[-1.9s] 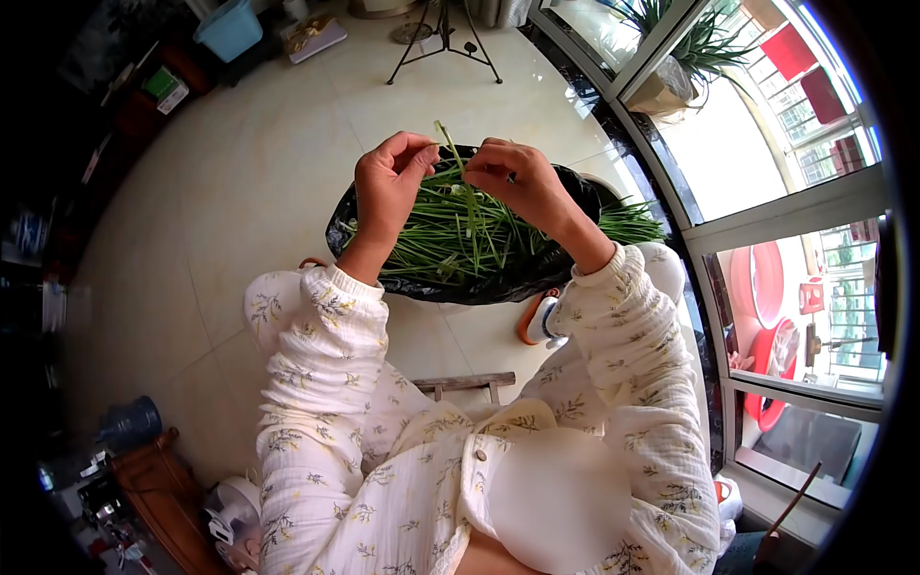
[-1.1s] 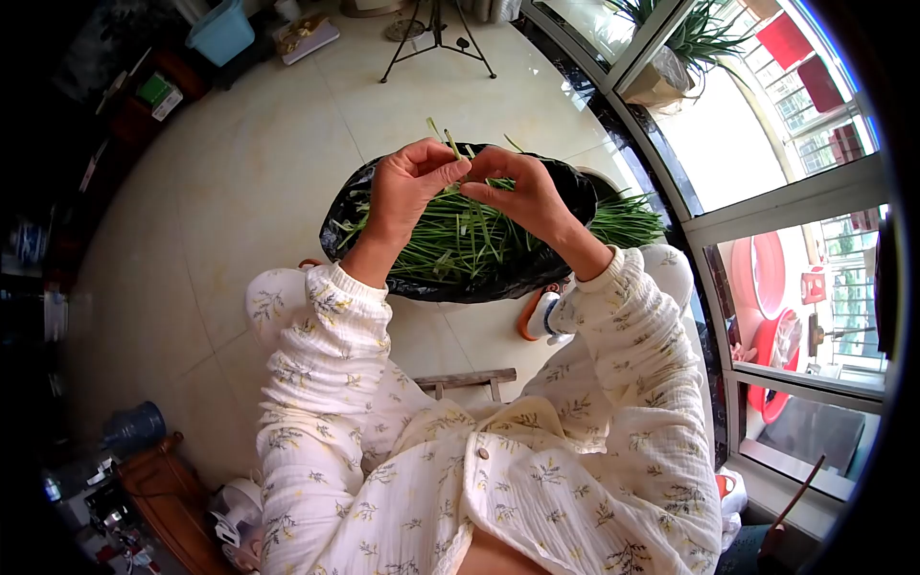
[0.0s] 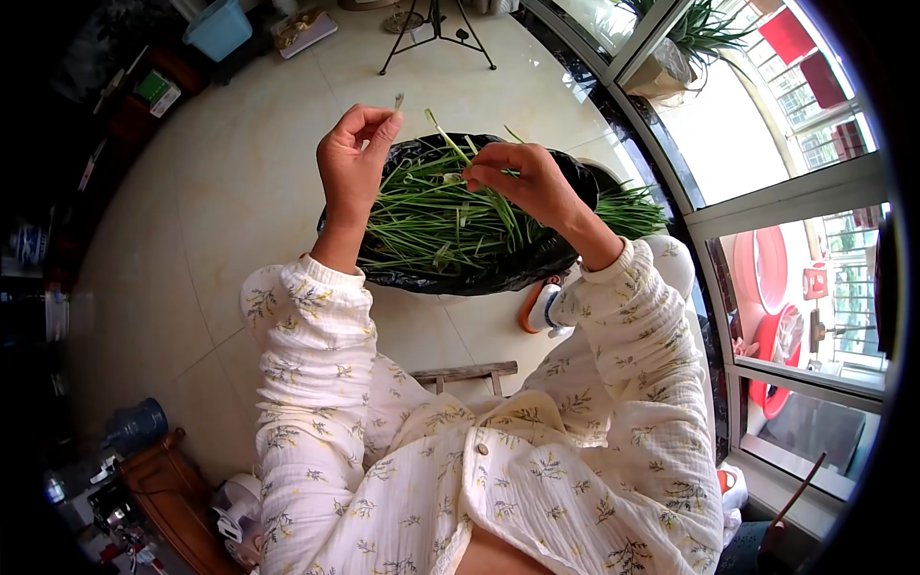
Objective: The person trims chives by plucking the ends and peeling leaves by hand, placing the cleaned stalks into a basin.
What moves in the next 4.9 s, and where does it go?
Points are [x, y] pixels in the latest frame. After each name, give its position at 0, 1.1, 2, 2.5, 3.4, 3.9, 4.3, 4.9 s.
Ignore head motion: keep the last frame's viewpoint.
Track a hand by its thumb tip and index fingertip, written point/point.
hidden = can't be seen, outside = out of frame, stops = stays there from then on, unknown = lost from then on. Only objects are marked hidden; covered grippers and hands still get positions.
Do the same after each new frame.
chive stalk: [489, 187] [558, 139] [566, 141] [566, 137] [563, 142] [576, 149] [595, 151] [665, 146]
left hand: [402, 120]/[395, 123] [486, 196]/[515, 222] [489, 210]/[502, 221] [482, 197]/[492, 208] [492, 185]/[510, 190] [498, 215]/[513, 236] [507, 231]/[515, 245] [484, 195]/[493, 201]
right hand: [475, 174]/[471, 175] [630, 78]/[612, 73] [639, 75]/[617, 67] [640, 75]/[620, 69] [641, 77]/[626, 73] [660, 84]/[646, 77] [679, 95]/[666, 88] [735, 140]/[728, 136]

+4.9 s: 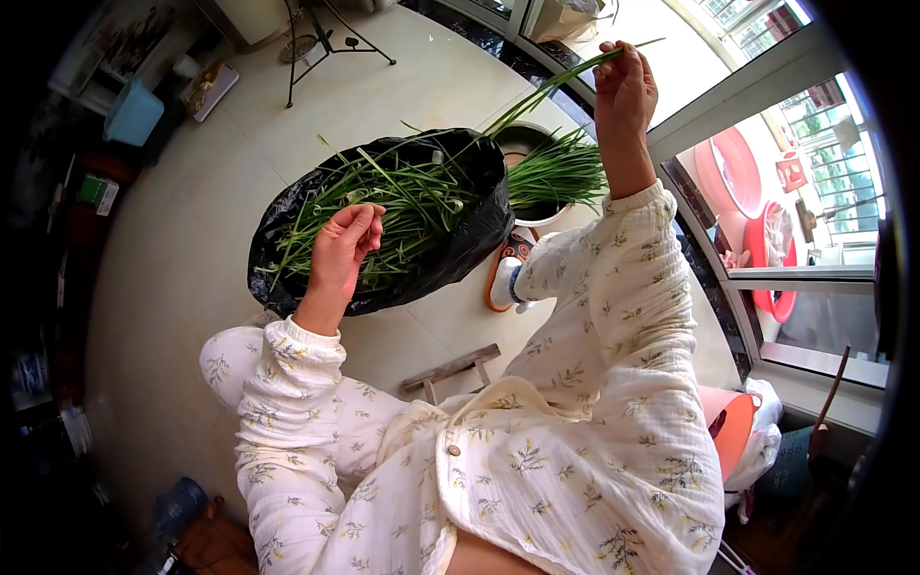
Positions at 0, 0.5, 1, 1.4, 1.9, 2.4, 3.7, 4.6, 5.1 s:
chive stalk: [551, 85] [584, 141] hidden hidden hidden hidden hidden hidden hidden
black plastic bag of chives: [382, 220] [382, 220] [382, 220] [382, 220] [382, 220] [382, 220] [382, 220] [353, 200] [361, 200]
left hand: [368, 209]/[380, 211] [351, 248]/[344, 221] [339, 223]/[337, 206] [344, 214]/[345, 198] [302, 210]/[293, 208] [305, 256]/[302, 242] [381, 259]/[373, 249] [252, 221]/[225, 212] [281, 244]/[270, 230]
right hand: [631, 49]/[620, 47] [552, 147]/[552, 147] [510, 184]/[500, 165] [509, 177]/[505, 160] [511, 109]/[514, 100] [313, 221]/[316, 217] [495, 244]/[492, 247] [414, 183]/[407, 183] [539, 212]/[534, 216]

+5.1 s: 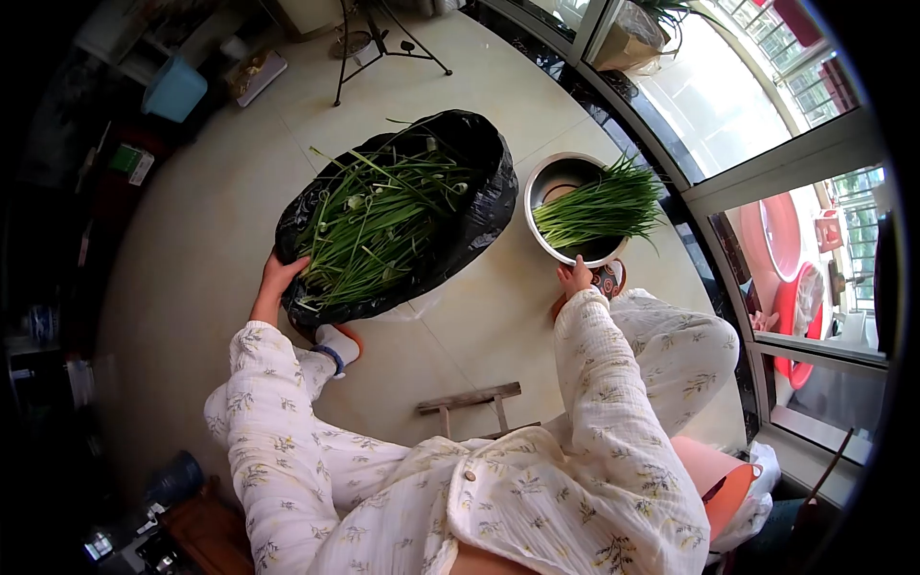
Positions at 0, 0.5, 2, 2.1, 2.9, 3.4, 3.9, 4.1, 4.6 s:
chive stalk: hidden hidden hidden hidden hidden [361, 172] [370, 197] [389, 193] [405, 172]
round metal basin: [578, 210] [538, 218] [513, 259] [508, 264] [491, 285] stops
left hand: [307, 257]/[297, 239] [311, 261]/[306, 257] [391, 272]/[404, 275] [390, 276]/[402, 278] [279, 280]/[283, 279] [276, 214]/[279, 205] [346, 203]/[350, 201] [358, 199]/[362, 199] [358, 202]/[350, 192]
right hand: [579, 254]/[573, 257] [535, 269]/[533, 272] [554, 266]/[574, 261] [558, 233]/[573, 225] [323, 259]/[322, 256] [308, 192]/[310, 184] [364, 212]/[369, 202] [381, 202]/[386, 195] [396, 171]/[399, 166]

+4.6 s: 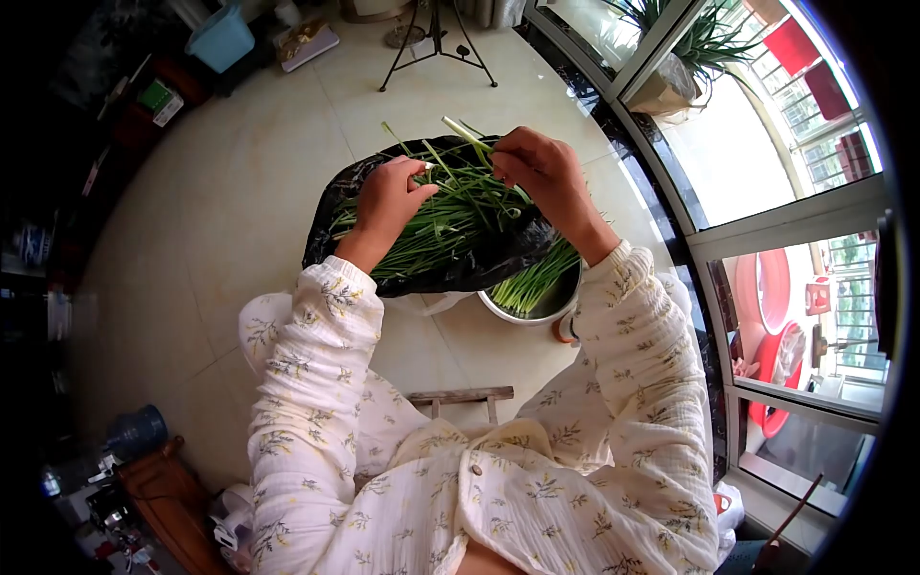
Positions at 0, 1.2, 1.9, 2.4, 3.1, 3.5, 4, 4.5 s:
chive stalk: [503, 164] [480, 236] [478, 231] [473, 242] [485, 233] [481, 229] [486, 234] [508, 236]
left hand: [432, 182]/[425, 172] [437, 159]/[447, 166] [446, 168]/[447, 171] [454, 175]/[456, 180] [453, 169]/[453, 178] [455, 178]/[458, 181] [448, 172]/[451, 179] [445, 176]/[438, 175]
right hand: [497, 161]/[497, 158] [466, 192]/[457, 208] [468, 194]/[450, 208] [472, 191]/[449, 211] [466, 198]/[456, 213] [467, 206]/[468, 216] [462, 198]/[451, 209] [476, 186]/[468, 204]

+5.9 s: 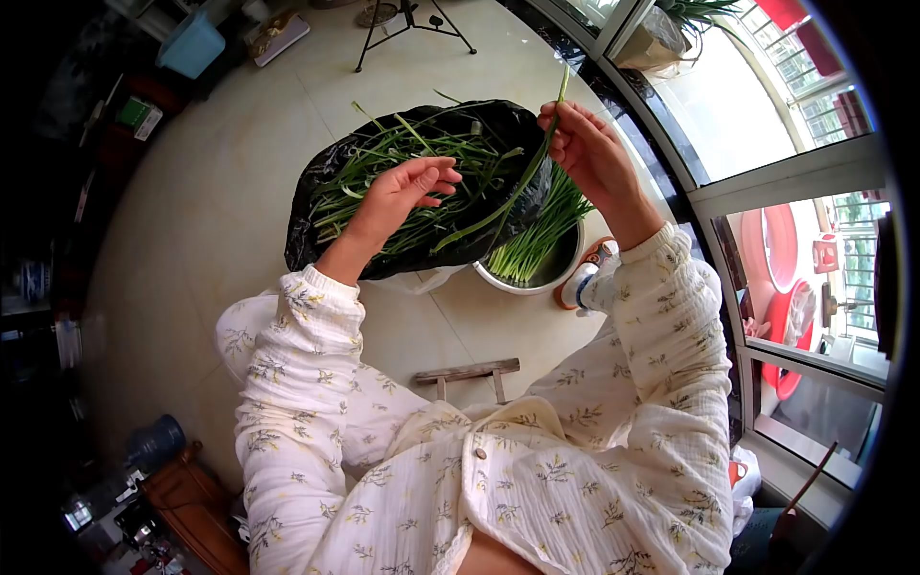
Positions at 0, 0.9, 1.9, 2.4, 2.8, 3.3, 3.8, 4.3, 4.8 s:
chive stalk: [528, 172] [526, 164] [541, 96] [518, 109] [524, 114] [567, 116] [587, 186] [530, 241] hidden
left hand: [436, 171]/[453, 164] [464, 231]/[483, 243] [419, 180]/[440, 188] [428, 191]/[418, 157] [434, 181]/[429, 166] [434, 168]/[440, 170] [376, 197]/[368, 153] [333, 202]/[327, 196] [324, 214]/[323, 209]
right hand: [569, 106]/[548, 110] [592, 88]/[573, 87] [614, 68]/[604, 69] [603, 67]/[591, 67] [608, 73]/[594, 71] [658, 93]/[648, 90] [572, 214]/[568, 209] [524, 261]/[521, 258] [513, 294]/[506, 285]

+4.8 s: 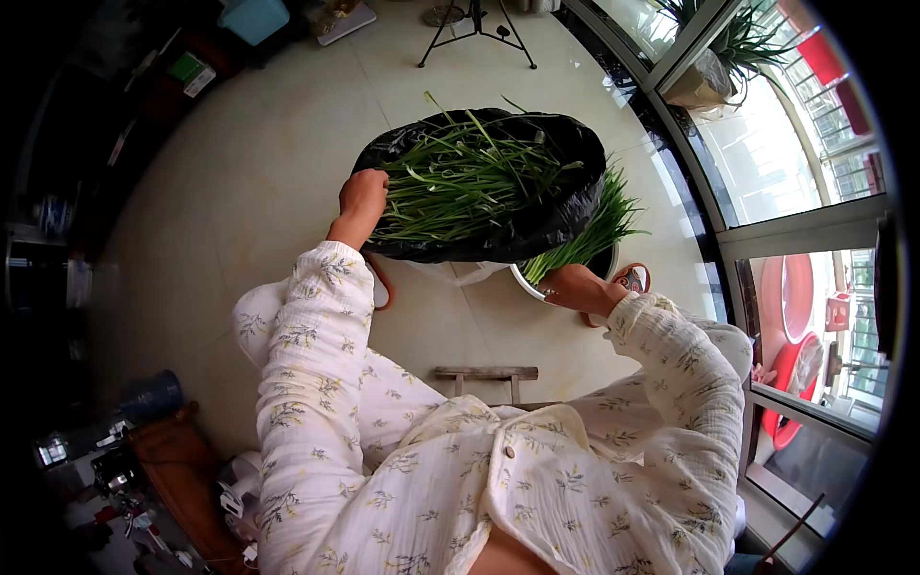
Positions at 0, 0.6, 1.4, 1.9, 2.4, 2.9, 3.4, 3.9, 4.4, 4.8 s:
chive stalk: hidden hidden [408, 152] [349, 138] [467, 208] [488, 211] [517, 219] [541, 223] [552, 236] [528, 222]
left hand: [383, 192]/[382, 186] [397, 189]/[399, 177] [360, 143]/[357, 137] [243, 99]/[254, 95] [440, 144]/[451, 151] [467, 162]/[474, 162] [477, 172]/[476, 165] [478, 135]/[476, 132] [500, 172]/[500, 161] [512, 170]/[515, 176]
right hand: [552, 298]/[546, 289] [482, 227]/[472, 214] [511, 195]/[507, 186] [514, 168]/[508, 156] [484, 171]/[474, 177] [499, 177]/[496, 183] [502, 181]/[500, 192] [523, 177]/[517, 190] [543, 185]/[531, 199] [514, 190]/[511, 205]

